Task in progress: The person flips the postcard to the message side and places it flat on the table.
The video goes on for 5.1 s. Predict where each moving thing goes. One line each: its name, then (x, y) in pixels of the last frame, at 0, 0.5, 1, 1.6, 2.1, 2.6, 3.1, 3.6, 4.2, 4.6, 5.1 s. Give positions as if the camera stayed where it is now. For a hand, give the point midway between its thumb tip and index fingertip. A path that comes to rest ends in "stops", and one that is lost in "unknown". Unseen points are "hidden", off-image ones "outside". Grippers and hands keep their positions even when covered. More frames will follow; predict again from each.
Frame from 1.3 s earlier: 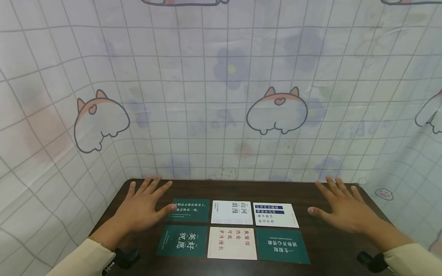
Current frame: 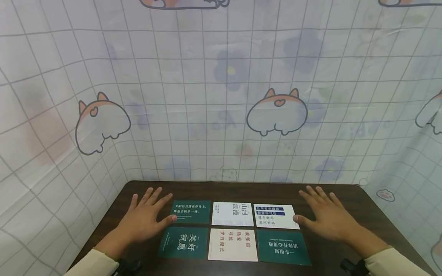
left hand: (176, 202) (177, 205) (178, 208) (176, 211) (175, 214) (174, 217) (172, 221) (172, 223) (172, 225) stops
right hand: (293, 201) (286, 203) (280, 205) (274, 208) (268, 210) unknown

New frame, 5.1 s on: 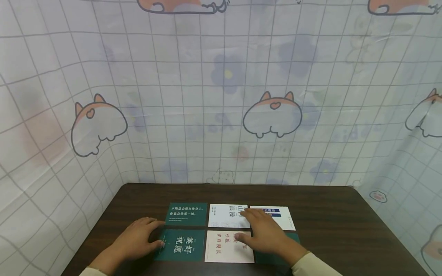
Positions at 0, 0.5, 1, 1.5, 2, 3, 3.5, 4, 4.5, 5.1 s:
right hand: (237, 220) (231, 223) (226, 224) (221, 226) (217, 228) (210, 231) (206, 234) (203, 235) (201, 237) (201, 238)

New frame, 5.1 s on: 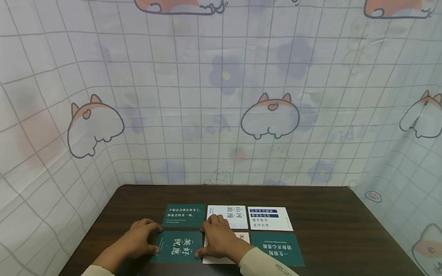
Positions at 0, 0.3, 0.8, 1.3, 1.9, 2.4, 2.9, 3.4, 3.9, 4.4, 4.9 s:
green postcard with four large characters and white back: (178, 247) (177, 247) (177, 245) (177, 244) (179, 241) (180, 238) (179, 236) (179, 235) stops
left hand: (164, 236) (164, 236) (163, 236) (161, 232) (161, 228) (160, 229) (159, 229) (159, 229) (159, 229) (158, 229) (156, 228)
right hand: (199, 239) (199, 239) (199, 237) (200, 231) (202, 227) (202, 230) stops

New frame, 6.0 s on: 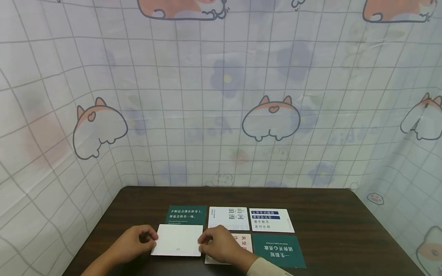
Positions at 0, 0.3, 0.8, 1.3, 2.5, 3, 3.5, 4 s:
left hand: (159, 238) (159, 240) (159, 242) (159, 244) (160, 246) (162, 246) (169, 243) (179, 238)
right hand: (200, 243) (199, 245) (199, 247) (198, 248) (204, 245) (214, 241) (218, 241) (221, 241)

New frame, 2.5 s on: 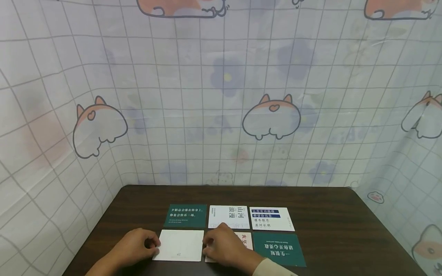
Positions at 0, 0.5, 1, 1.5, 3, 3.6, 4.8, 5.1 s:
left hand: (161, 245) (162, 244) (170, 241) (179, 237) (193, 234) (197, 234) (206, 235) (207, 234)
right hand: (204, 244) (214, 240) (219, 239) (221, 239) (235, 238) (237, 237) (244, 237) (245, 237)

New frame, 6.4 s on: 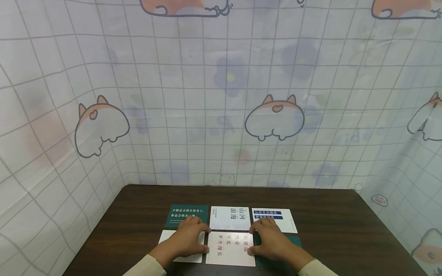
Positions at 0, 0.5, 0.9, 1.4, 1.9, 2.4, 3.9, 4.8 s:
pale pink postcard with red characters: (231, 248) (231, 248) (230, 248) (231, 246) (231, 244) (230, 240) (230, 236) (231, 241)
left hand: (211, 238) (210, 237) (210, 234) (210, 230) (209, 230) (207, 229) (207, 229) (208, 233)

